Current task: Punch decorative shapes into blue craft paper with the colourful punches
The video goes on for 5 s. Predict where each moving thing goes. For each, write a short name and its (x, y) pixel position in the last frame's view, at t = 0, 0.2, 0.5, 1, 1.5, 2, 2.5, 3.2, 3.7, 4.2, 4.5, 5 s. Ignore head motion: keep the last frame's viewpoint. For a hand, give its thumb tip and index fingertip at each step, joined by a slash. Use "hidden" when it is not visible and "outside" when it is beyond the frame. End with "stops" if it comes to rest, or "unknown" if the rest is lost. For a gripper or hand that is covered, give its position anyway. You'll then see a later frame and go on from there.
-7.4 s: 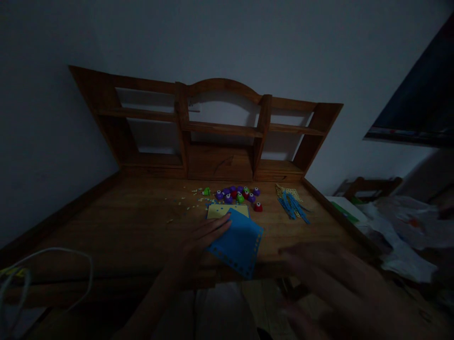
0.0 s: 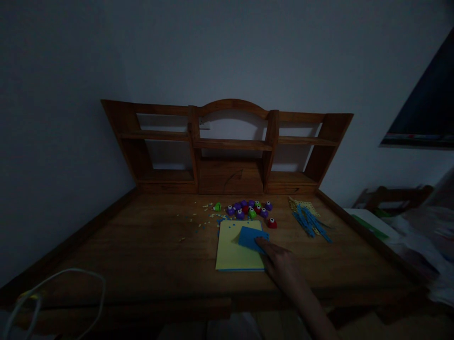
blue craft paper sheet: (253, 239) (248, 240) (240, 241) stops
right hand: (270, 258)/(257, 240) (269, 256)/(252, 237) (261, 253)/(243, 237) (251, 258)/(249, 256) (250, 250)/(249, 251) (249, 249)/(249, 249) (249, 250)/(248, 248) (266, 264)/(249, 248) (272, 268)/(257, 253) (269, 269)/(252, 255) (273, 270)/(258, 258) (251, 250)/(245, 243)

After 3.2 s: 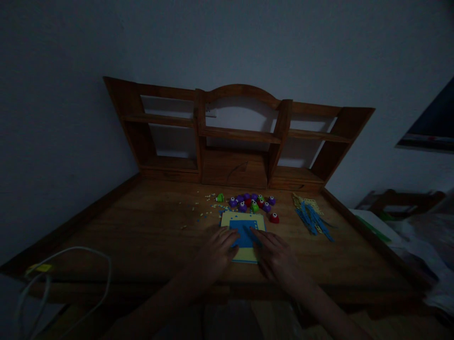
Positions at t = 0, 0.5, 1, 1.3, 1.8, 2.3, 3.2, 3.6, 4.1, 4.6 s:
narrow blue punched paper strip: hidden hidden hidden hidden hidden hidden (230, 236) (231, 238) (246, 246) (260, 248)
left hand: (237, 249)/(244, 242) (224, 264)/(238, 252) (232, 276)/(251, 253) (216, 277)/(235, 253) (226, 232)/(231, 223) (231, 242)/(234, 224) stops
right hand: (267, 257)/(250, 241) (273, 261)/(258, 245) (269, 262)/(253, 247) (273, 264)/(258, 251) (253, 242)/(248, 236) (231, 249)/(231, 244) (234, 249)/(232, 247) (238, 255)/(236, 251) (251, 260)/(247, 255) (270, 262)/(266, 259)

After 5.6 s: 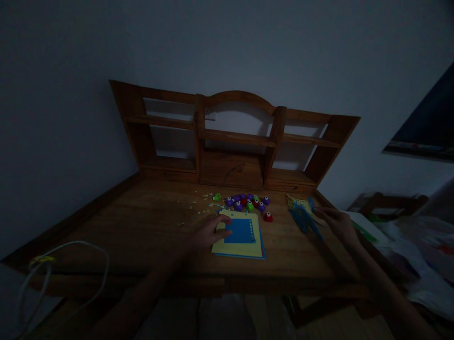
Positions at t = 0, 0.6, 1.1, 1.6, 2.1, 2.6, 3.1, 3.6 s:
blue craft paper sheet: (240, 230) (239, 227) (258, 264) (251, 279) (260, 292) (247, 274) (247, 275) (253, 268)
left hand: (230, 233)/(232, 225) (237, 239)/(240, 240) (238, 224)/(244, 233) (249, 233)/(246, 244) (250, 232)/(251, 239) (250, 233)/(250, 241) (247, 233)/(251, 237) (240, 238)/(243, 243)
right hand: (316, 212)/(315, 211) (258, 245)/(255, 226) (257, 238)/(255, 238) (255, 241)/(252, 247) (257, 235)/(256, 244) (256, 238)/(256, 244) (254, 240)/(257, 245) (261, 233)/(261, 236)

